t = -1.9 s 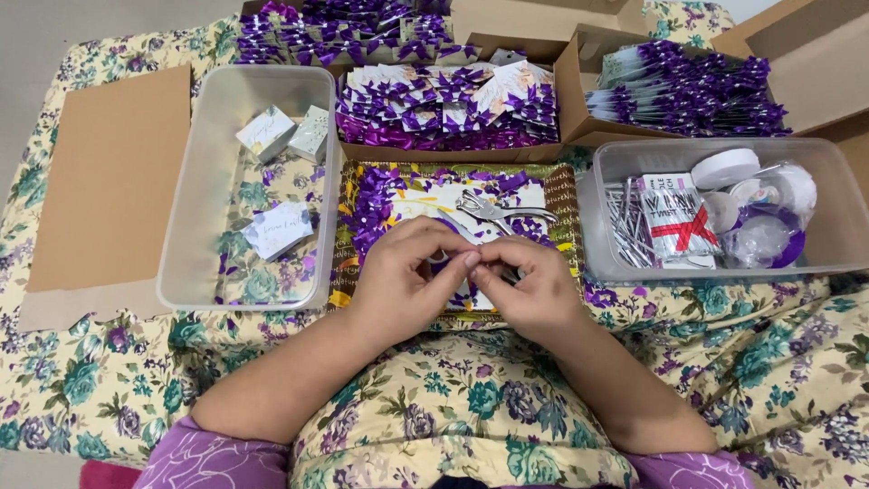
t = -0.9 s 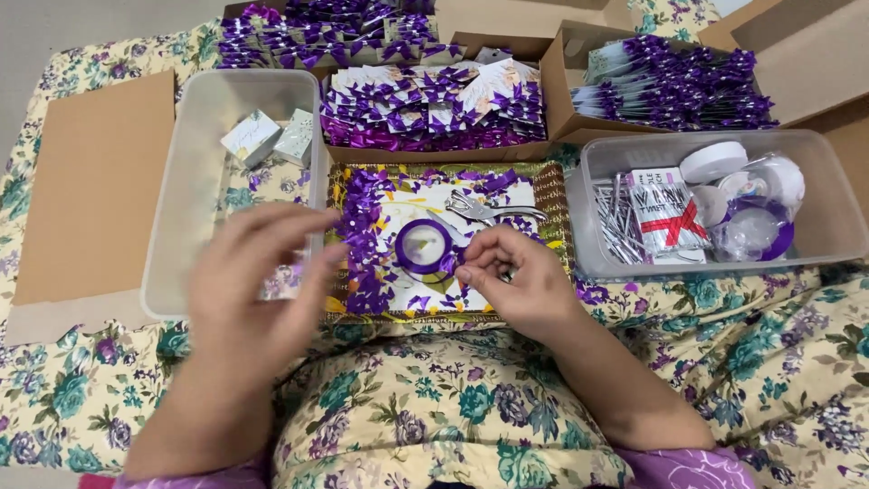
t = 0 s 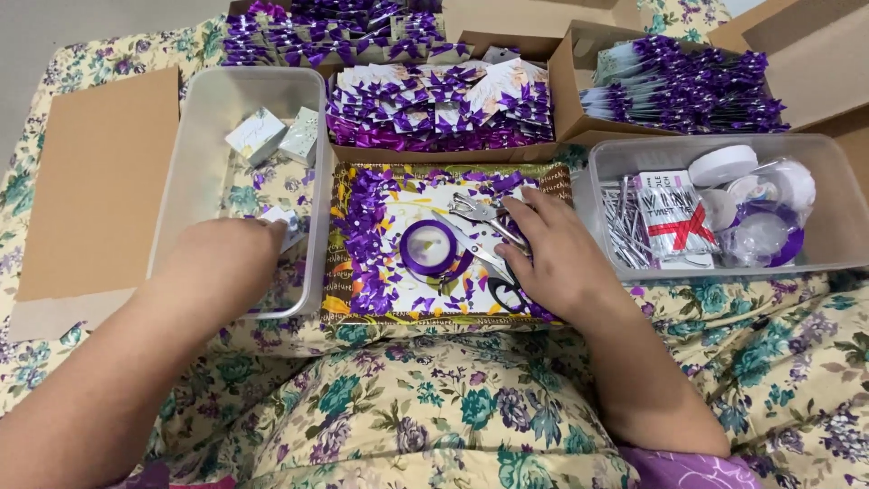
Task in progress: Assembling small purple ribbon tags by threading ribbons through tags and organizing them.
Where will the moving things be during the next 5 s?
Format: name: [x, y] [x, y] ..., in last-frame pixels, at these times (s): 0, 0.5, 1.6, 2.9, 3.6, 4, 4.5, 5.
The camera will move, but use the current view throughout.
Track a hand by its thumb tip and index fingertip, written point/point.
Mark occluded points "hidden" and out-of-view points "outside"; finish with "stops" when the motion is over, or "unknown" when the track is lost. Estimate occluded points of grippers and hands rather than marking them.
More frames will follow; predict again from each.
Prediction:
small white floral tag: [276, 220] [275, 224] [277, 228] [422, 252] [439, 222] [444, 232] stops
metal hole punch: [489, 216] [487, 214] [485, 215] [504, 218] [502, 226] [497, 237] stops
left hand: [262, 253]/[260, 249] [247, 262]/[246, 265] [278, 248]/[259, 215] [424, 260]/[430, 247] [433, 229]/[433, 216] [442, 236]/[446, 222] [445, 241]/[449, 225] [445, 240]/[451, 227]
right hand: [504, 249]/[511, 200] [503, 243]/[503, 199] [502, 241]/[500, 200] [505, 232]/[506, 208] [500, 235]/[504, 218] [497, 244]/[501, 229] [501, 244]/[507, 233] [506, 241]/[509, 237]

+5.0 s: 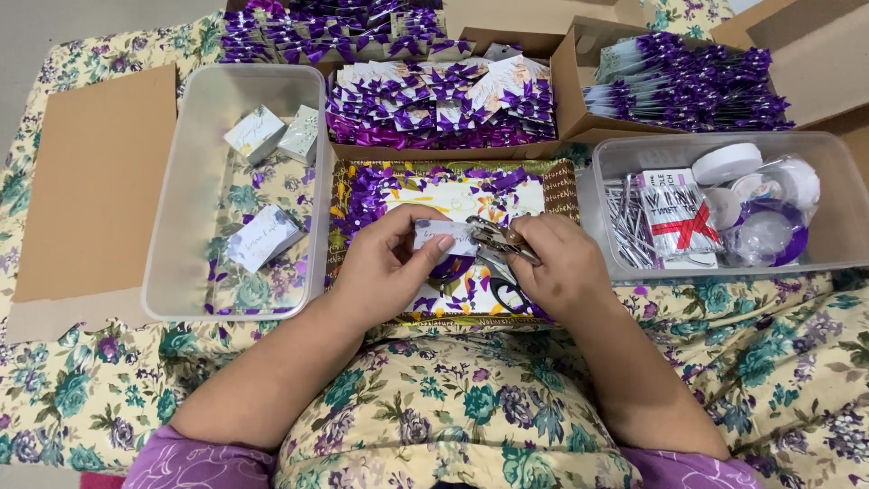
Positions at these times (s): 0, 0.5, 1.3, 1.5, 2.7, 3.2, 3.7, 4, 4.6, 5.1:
small white floral tag: [444, 236] [436, 224] [432, 221] [438, 225] [446, 246] [455, 258] [455, 256] [454, 258] [443, 263] [448, 274]
short purple ribbon piece: hidden hidden hidden [501, 230] [469, 253] [501, 228] [479, 240] [473, 246] [468, 254] [464, 255]
metal hole punch: [498, 238] [494, 217] stops
left hand: [446, 239]/[451, 226] [437, 230]/[438, 209] [432, 227]/[432, 204] [440, 236]/[436, 210] [455, 257]/[460, 256] [460, 269]/[467, 262] [463, 268]/[456, 241] [467, 273]/[457, 234] [453, 258]/[454, 254] [458, 265]/[461, 261]
right hand: [507, 239]/[510, 236] [507, 240]/[490, 217] [465, 261]/[456, 252] [516, 223]/[504, 217] [479, 259]/[476, 244] [512, 235]/[513, 231] [492, 245]/[494, 230] [486, 246]/[488, 239] [498, 249]/[472, 234] [475, 268]/[475, 244]

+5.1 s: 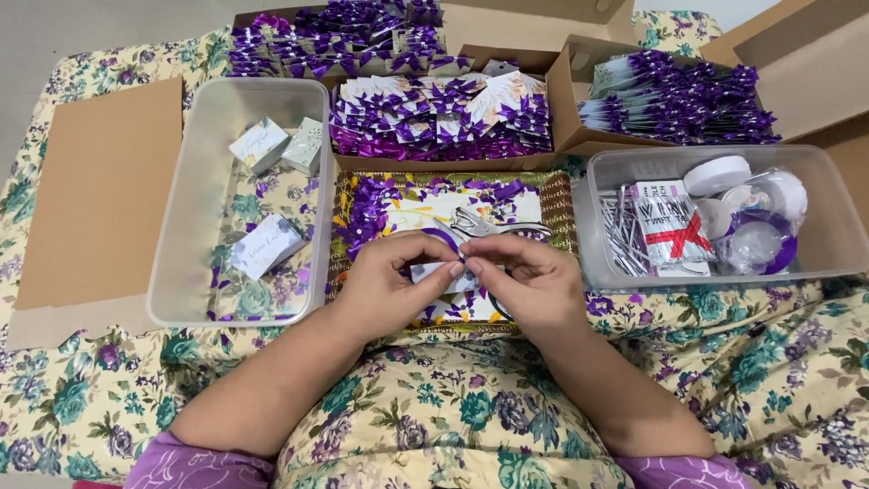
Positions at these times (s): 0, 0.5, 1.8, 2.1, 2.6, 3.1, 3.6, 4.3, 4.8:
short purple ribbon piece: [462, 258] [461, 258] [466, 258] [473, 268] [477, 276] [474, 267] [474, 267] [466, 260] [465, 260]
right hand: [472, 271]/[472, 247] [467, 274]/[462, 260] [474, 273]/[475, 255] [496, 257]/[475, 268] [486, 263]/[473, 267] [495, 251]/[484, 255] [486, 259]/[476, 267] [480, 272]/[475, 270] [475, 267]/[474, 261]

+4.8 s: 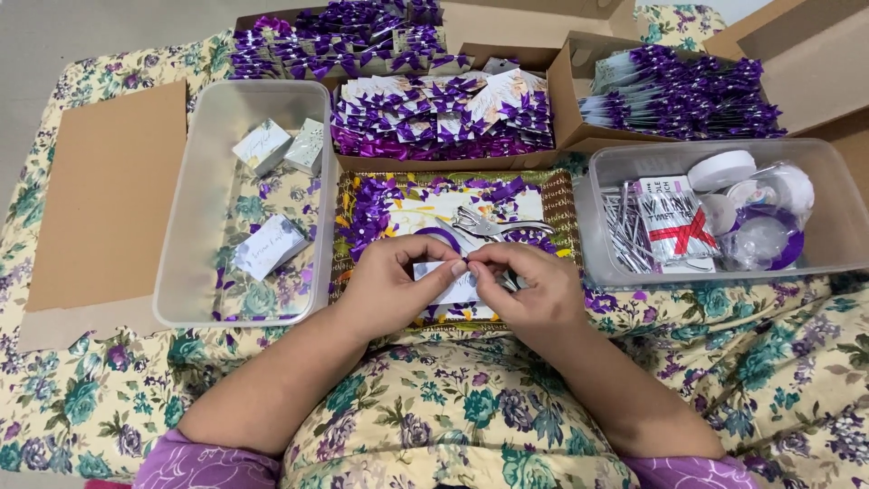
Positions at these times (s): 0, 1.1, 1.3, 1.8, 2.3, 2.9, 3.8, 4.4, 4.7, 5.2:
small white floral tag: [447, 283] [447, 281] [444, 279] [443, 276] [444, 275] [443, 268] [427, 265] [441, 259] [443, 261] [458, 261]
left hand: [456, 268]/[458, 267] [456, 267]/[459, 265] [458, 271]/[460, 264] [456, 271]/[457, 260] [461, 266]/[461, 254] [460, 268]/[461, 248] [462, 275]/[462, 238] [450, 248]/[464, 225] [454, 251]/[469, 231] [454, 256]/[464, 256]
right hand: [475, 266]/[475, 260] [479, 269]/[478, 260] [477, 267]/[477, 261] [473, 261]/[473, 257] [475, 257]/[473, 255] [479, 259]/[476, 257] [474, 274]/[487, 256] [500, 244]/[485, 236] [480, 258]/[470, 256] [504, 245]/[487, 245]

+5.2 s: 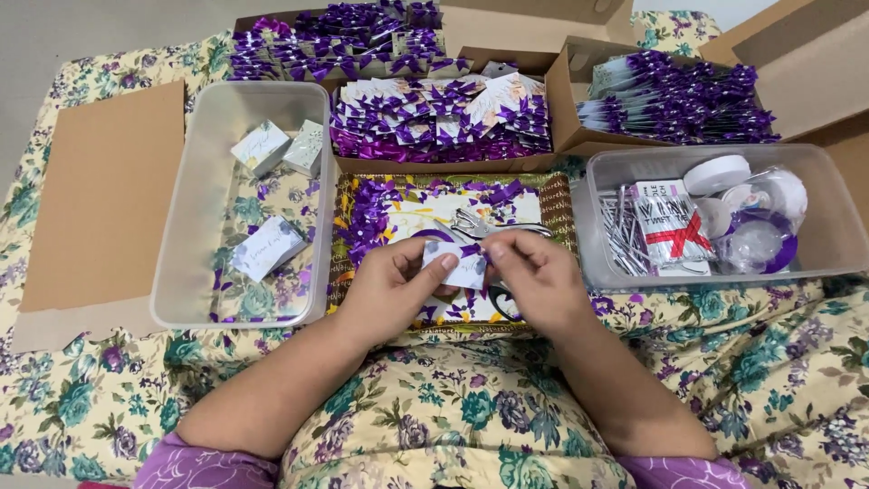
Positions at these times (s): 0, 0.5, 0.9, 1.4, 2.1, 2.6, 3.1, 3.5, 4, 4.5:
small white floral tag: [455, 265] [445, 267] [442, 283] [440, 277] [446, 270] [577, 166] [608, 63] [607, 78] [601, 80] [599, 79]
short purple ribbon piece: [474, 253] [465, 256] [465, 277] [466, 268] [470, 248] [612, 174] [634, 69] [623, 83] [615, 85] hidden
left hand: [451, 261]/[461, 261] [457, 277]/[458, 259] [461, 290]/[466, 276] [462, 273]/[467, 266] [457, 278]/[462, 245] [450, 285]/[451, 241] [451, 290]/[453, 260] stops
right hand: [500, 249]/[483, 249] [484, 272]/[480, 274] [477, 284]/[470, 288] [473, 269]/[470, 276] [496, 258]/[478, 249] [621, 178]/[623, 167] [646, 77]/[651, 67] [628, 96]/[626, 85] [628, 86]/[619, 79] [623, 93]/[614, 85]

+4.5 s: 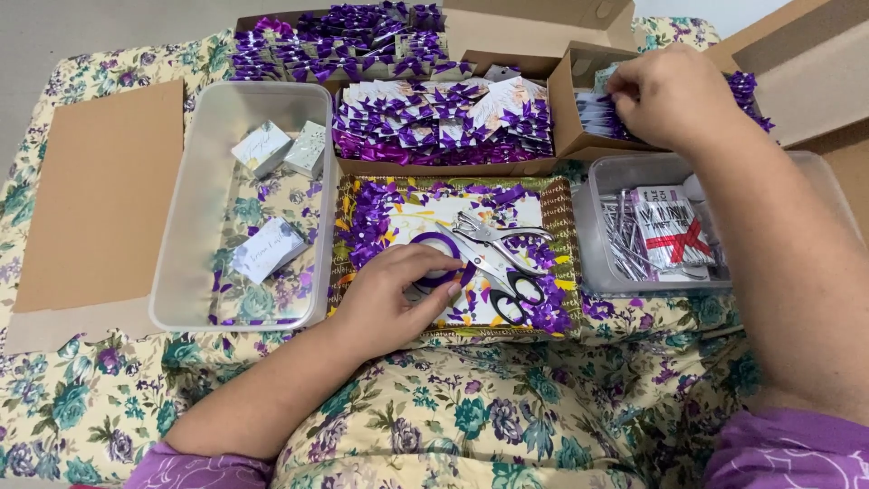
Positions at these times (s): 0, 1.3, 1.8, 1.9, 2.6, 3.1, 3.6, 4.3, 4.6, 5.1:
purple ribbon roll: [436, 261] [437, 255] [437, 265] [436, 263] [433, 261] [438, 271] [441, 271] [448, 272] stops
left hand: [452, 291]/[455, 268] [437, 263]/[448, 219] [454, 282]/[452, 234] [461, 291]/[446, 226] [452, 288]/[454, 279] [449, 285]/[439, 220] [442, 270]/[444, 222] [459, 278]/[458, 210] [457, 283]/[453, 209] [464, 287]/[482, 287]
right hand: [629, 93]/[620, 84] [451, 304]/[457, 294] [456, 252]/[460, 253] [453, 249]/[458, 252] [451, 267]/[451, 259] [464, 261]/[465, 243] [468, 261]/[474, 249] [484, 252]/[481, 253] [489, 253]/[487, 255] [490, 243]/[485, 258]

